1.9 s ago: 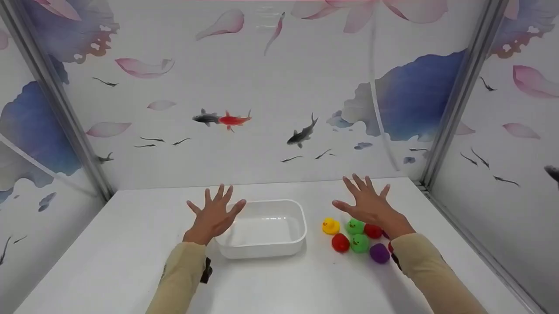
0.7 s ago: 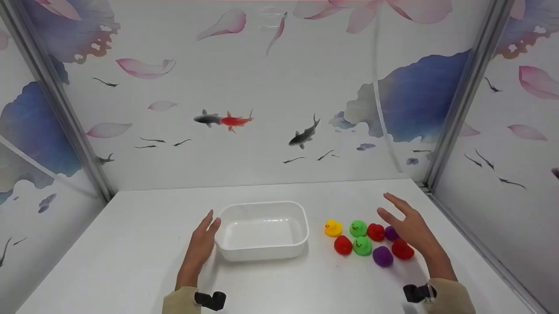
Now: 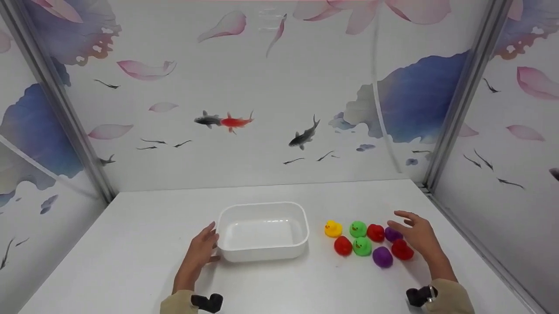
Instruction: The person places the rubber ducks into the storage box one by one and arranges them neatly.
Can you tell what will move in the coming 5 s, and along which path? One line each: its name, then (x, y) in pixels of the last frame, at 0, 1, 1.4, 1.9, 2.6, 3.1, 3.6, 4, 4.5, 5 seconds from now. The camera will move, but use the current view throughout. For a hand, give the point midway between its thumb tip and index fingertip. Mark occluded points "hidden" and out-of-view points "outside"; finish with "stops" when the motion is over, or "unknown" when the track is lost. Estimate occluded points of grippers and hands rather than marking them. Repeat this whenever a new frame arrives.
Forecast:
purple rubber duck: (393, 234) (393, 232) (391, 224) (378, 217) (353, 211) (330, 202) (307, 201) (289, 203) (270, 210) (257, 215)
right hand: (394, 217) (398, 228) (396, 220) (381, 214) (357, 207) (335, 199) (313, 198) (294, 200) (273, 208) (260, 213)

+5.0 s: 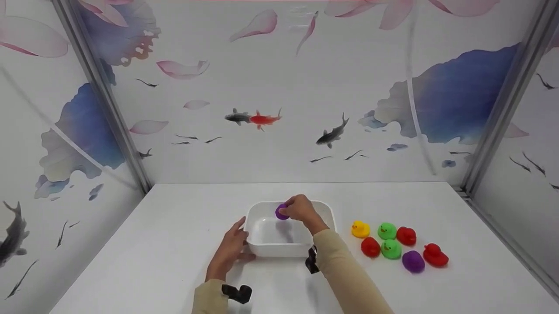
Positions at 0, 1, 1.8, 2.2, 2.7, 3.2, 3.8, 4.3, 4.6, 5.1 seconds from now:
purple rubber duck: (283, 212) (267, 221) stops
right hand: (286, 210) (270, 219) (276, 211) (285, 208) (310, 203) (347, 193) (360, 205) (359, 215) (360, 219) (359, 224)

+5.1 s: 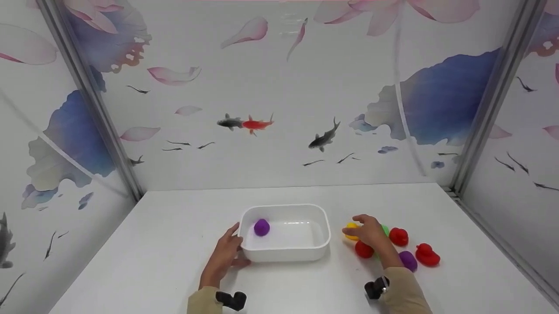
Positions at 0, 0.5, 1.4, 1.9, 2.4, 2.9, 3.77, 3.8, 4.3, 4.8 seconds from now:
yellow rubber duck: (352, 232) (352, 231) (345, 219) (335, 210) (314, 199) (298, 203) (279, 220) (279, 221) (278, 227) (278, 226)
right hand: (353, 226) (354, 228) (348, 216) (339, 207) (317, 196) (301, 202) (282, 218) stops

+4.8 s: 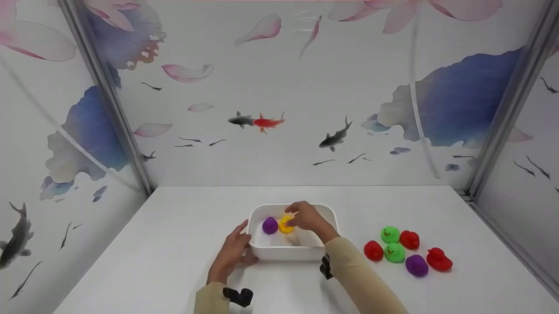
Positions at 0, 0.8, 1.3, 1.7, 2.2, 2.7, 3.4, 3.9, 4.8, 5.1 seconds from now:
green rubber duck: (390, 235) (390, 235) (390, 235) (390, 235) (390, 235) (390, 235) (391, 233) (388, 225) (353, 204) (336, 206)
right hand: (290, 218) (326, 215) (364, 211) (382, 214) (391, 224) (394, 229) (391, 230) (389, 222) (355, 202) (338, 203)

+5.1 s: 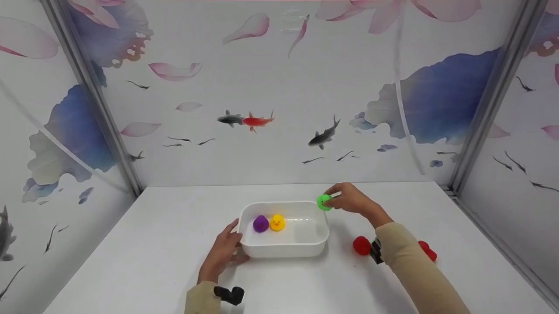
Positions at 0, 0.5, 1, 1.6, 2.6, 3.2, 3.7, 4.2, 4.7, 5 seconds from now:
green rubber duck: (325, 202) (305, 209) (293, 215) (292, 223) stops
right hand: (327, 200) (307, 207) (295, 213) (294, 219) (308, 210) (346, 204) (377, 206) (403, 213) (408, 222) (405, 226)

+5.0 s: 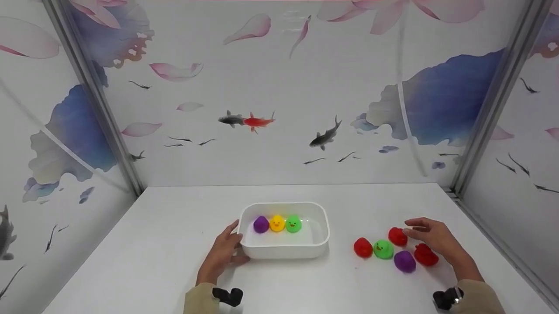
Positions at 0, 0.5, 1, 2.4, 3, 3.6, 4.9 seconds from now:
red rubber duck: (397, 236) (397, 236) (397, 236) (369, 215) (343, 204) (324, 207) (308, 221)
right hand: (406, 227) (404, 231) (402, 232) (372, 212) (346, 201) (327, 204) (310, 219)

